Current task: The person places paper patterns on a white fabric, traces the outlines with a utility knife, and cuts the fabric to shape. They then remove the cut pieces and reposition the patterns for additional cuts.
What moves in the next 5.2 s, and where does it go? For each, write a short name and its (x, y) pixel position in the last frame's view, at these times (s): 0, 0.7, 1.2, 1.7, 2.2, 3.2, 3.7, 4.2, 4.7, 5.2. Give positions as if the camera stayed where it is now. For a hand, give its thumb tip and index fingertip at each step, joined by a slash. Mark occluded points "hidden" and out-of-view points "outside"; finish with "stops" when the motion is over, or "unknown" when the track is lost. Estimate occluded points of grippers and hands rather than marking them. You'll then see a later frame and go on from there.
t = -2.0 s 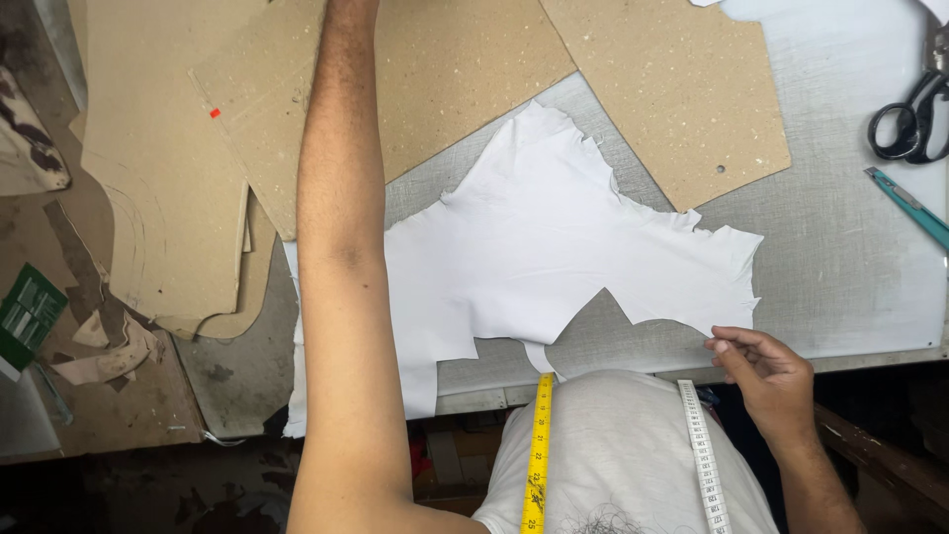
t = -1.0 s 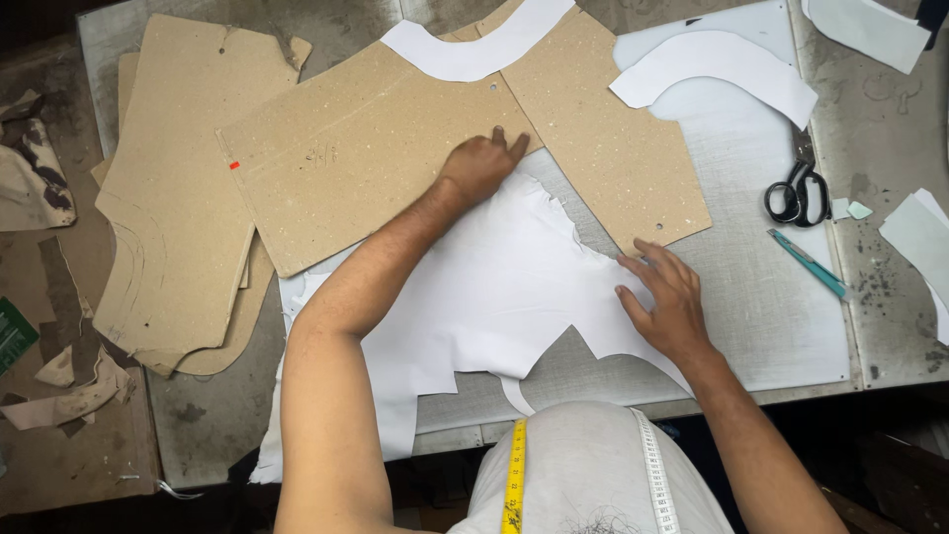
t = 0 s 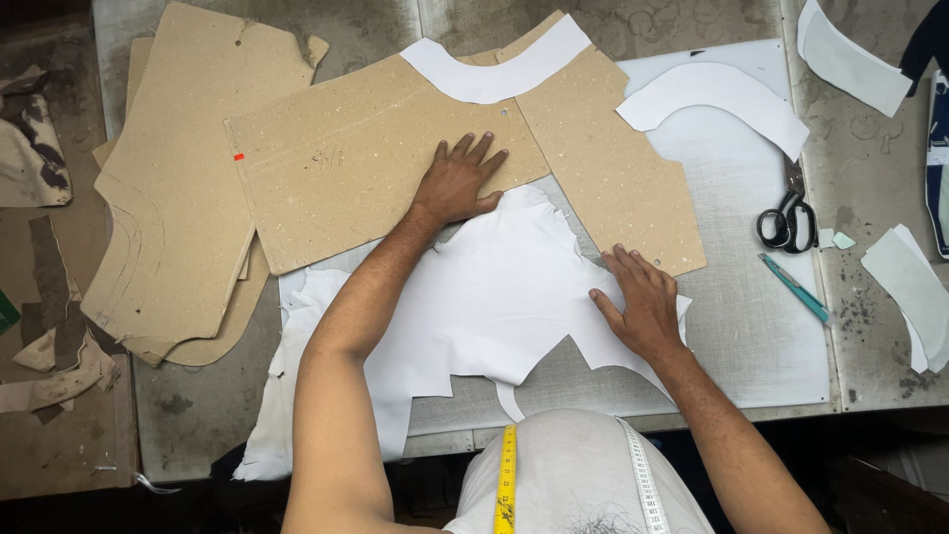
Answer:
curved white collar piece: (494, 83) (487, 77) (480, 41) (394, 296) (441, 258) (469, 315) (499, 262) (500, 270) (494, 274) (525, 292)
large cardboard pattern with red mark: (385, 160) (376, 165) (376, 165) (382, 155) (394, 147) (421, 246) stops
narrow notched cardboard pattern: (608, 160) (599, 161) (601, 167) (594, 155) (594, 149) (615, 259) (621, 253) (633, 275) (622, 258) (622, 258)
left hand: (496, 199)/(501, 154) (481, 122)/(484, 97) (439, 55)/(443, 55) (415, 243)/(399, 198) (411, 200)/(432, 168) (494, 256)/(495, 230) (554, 197)/(545, 165) (557, 203)/(545, 173) (555, 208)/(549, 177) (494, 305)/(508, 258)
right hand: (596, 295)/(607, 258) (692, 220)/(713, 194) (700, 237)/(709, 217) (698, 234)/(696, 214) (689, 224)/(690, 203) (708, 371)/(717, 342) (701, 370)/(713, 343) (723, 372)/(727, 349) (682, 361)/(707, 337) (556, 312)/(546, 300)

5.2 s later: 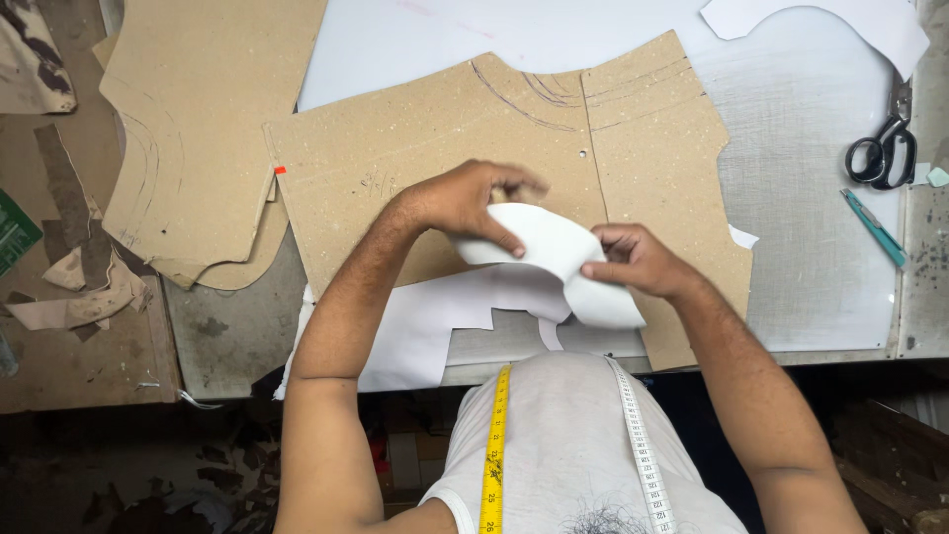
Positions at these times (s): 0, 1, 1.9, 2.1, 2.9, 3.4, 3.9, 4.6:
curved white collar piece: (552, 245) (573, 153) (594, 145) (609, 141) (598, 134) (590, 135) (595, 137) (604, 132)
left hand: (517, 258)/(536, 205) (537, 171)/(530, 134) (524, 115)/(511, 110) (553, 134)/(548, 128) (517, 113)/(510, 110) (515, 107)/(502, 94) (512, 100)/(493, 82) (534, 119)/(528, 80)
right hand: (585, 268)/(574, 253) (667, 151)/(692, 145) (706, 114)/(721, 106) (702, 114)/(721, 104) (702, 110)/(727, 97) (700, 107)/(727, 91) (704, 109)/(726, 95) (704, 113)/(722, 100)

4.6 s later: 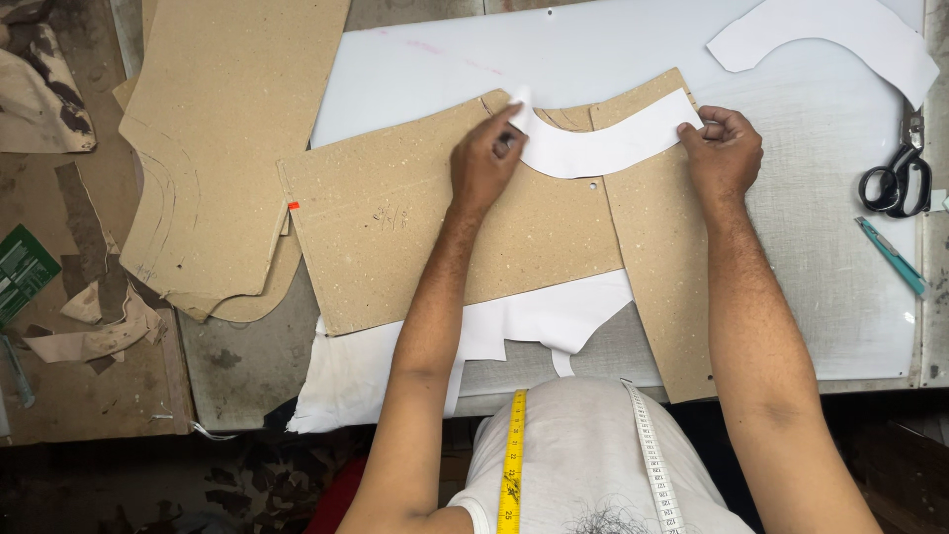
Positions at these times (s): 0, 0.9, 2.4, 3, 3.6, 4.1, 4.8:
curved white collar piece: (593, 153) (583, 156) (583, 153) (584, 153) (573, 152) (566, 154) (580, 160)
left hand: (525, 143)/(518, 108) (500, 119)/(491, 126) (502, 121)/(491, 125) (503, 128)/(491, 100) (499, 139)/(502, 99) (502, 137)/(498, 100) (507, 175)/(511, 141)
right hand: (687, 131)/(704, 118) (690, 133)/(709, 119) (687, 133)/(706, 121) (685, 136)/(706, 117) (547, 141)/(529, 116) (546, 142)/(522, 110) (674, 324)/(671, 307)

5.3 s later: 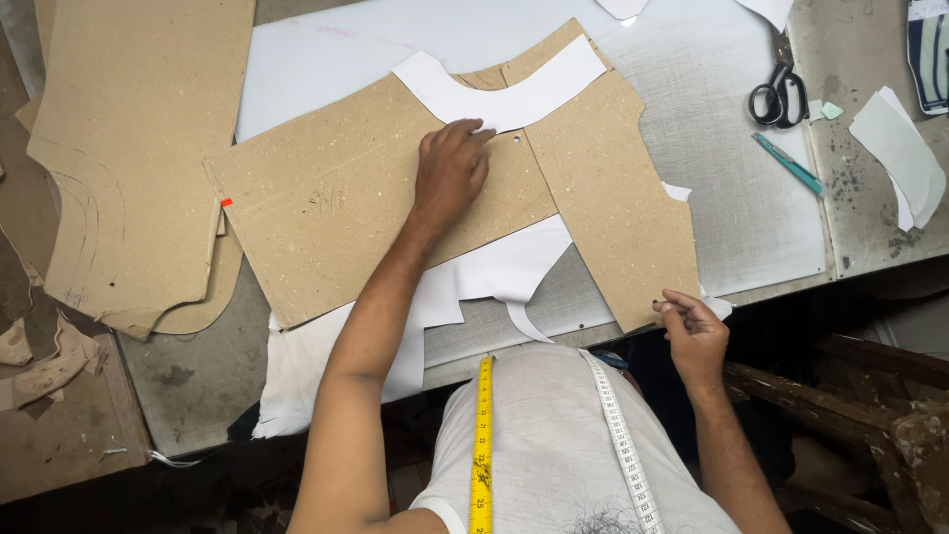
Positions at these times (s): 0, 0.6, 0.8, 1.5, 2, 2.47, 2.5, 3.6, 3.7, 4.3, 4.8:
curved white collar piece: (501, 108) (501, 108) (501, 108) hidden hidden hidden hidden hidden hidden (418, 277) (520, 213)
large cardboard pattern with red mark: (378, 193) (378, 193) (376, 199) (346, 127) (301, 149) stops
narrow notched cardboard pattern: (611, 181) (611, 181) (601, 184) (637, 92) (605, 101) stops
large irregular white fabric piece: (460, 279) (460, 279) (460, 279) (460, 279) (460, 279) (453, 247) (453, 249) (425, 242) stops
left hand: (487, 159)/(492, 135) (499, 180)/(496, 144) (460, 273)/(448, 224) (412, 201)/(396, 168) (430, 284)/(420, 257) (497, 238)/(460, 193) (516, 241)/(474, 192) (474, 129)/(462, 127) (479, 133)/(466, 130) (411, 264)/(406, 261) (545, 293)/(548, 262)
right hand: (665, 307)/(664, 294) (664, 308)/(668, 293) (688, 316)/(704, 302) (740, 151)/(785, 128) (684, 203)/(708, 179) (655, 220)/(662, 221) (655, 221)/(662, 221) (614, 322)/(615, 306) (623, 324)/(625, 310) (493, 325)/(483, 270) (557, 250)/(560, 218)

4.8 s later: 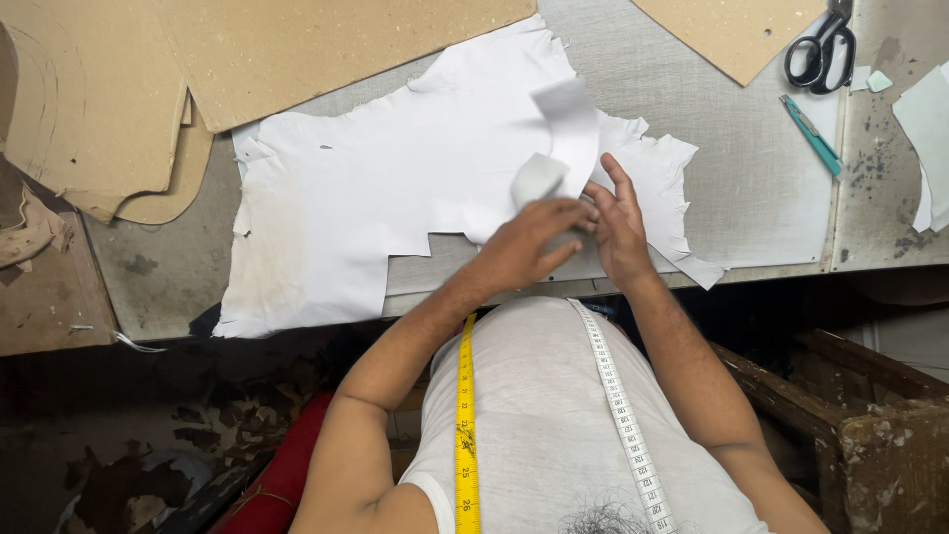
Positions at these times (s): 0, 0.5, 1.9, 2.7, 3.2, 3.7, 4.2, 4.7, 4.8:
curved white collar piece: (568, 148) (585, 195) (586, 171) (572, 158) (586, 166) (583, 166) stops
large irregular white fabric piece: (445, 166) (445, 166) (445, 166) (479, 186) (489, 194) (489, 194) (481, 183) stops
left hand: (576, 244)/(586, 210) (575, 256)/(567, 213) (524, 70)/(533, 35) (505, 30)/(508, 5) (558, 146)/(550, 79) (530, 94)/(524, 48) (511, 60)/(492, 50) (509, 31)/(499, 0) (533, 53)/(524, 18)
right hand: (596, 197)/(603, 159) (602, 213)/(613, 162) (646, 182)/(653, 161) (536, 205)/(548, 147) (681, 199)/(696, 184) (674, 203)/(684, 202) (685, 196)/(695, 190) (676, 196)/(698, 182) (677, 194)/(700, 179)

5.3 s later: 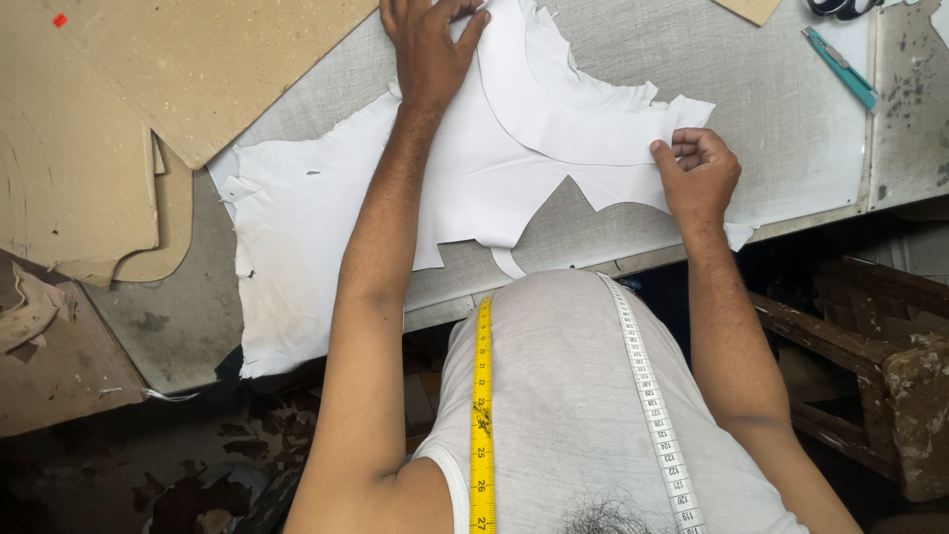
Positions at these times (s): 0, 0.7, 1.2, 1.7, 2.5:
curved white collar piece: (546, 131) (513, 130) (528, 116) (516, 137) (533, 136)
large irregular white fabric piece: (457, 171) (457, 171) (386, 174) (407, 185) (407, 185)
left hand: (486, 12)/(472, 7) (446, 234)/(449, 225) (481, 244)/(478, 230) (480, 223)/(466, 186) (504, 226)/(475, 179)
right hand: (660, 145)/(672, 144) (640, 177)/(628, 172) (656, 164)/(643, 161) (629, 173)/(621, 162) (617, 179)/(616, 162)

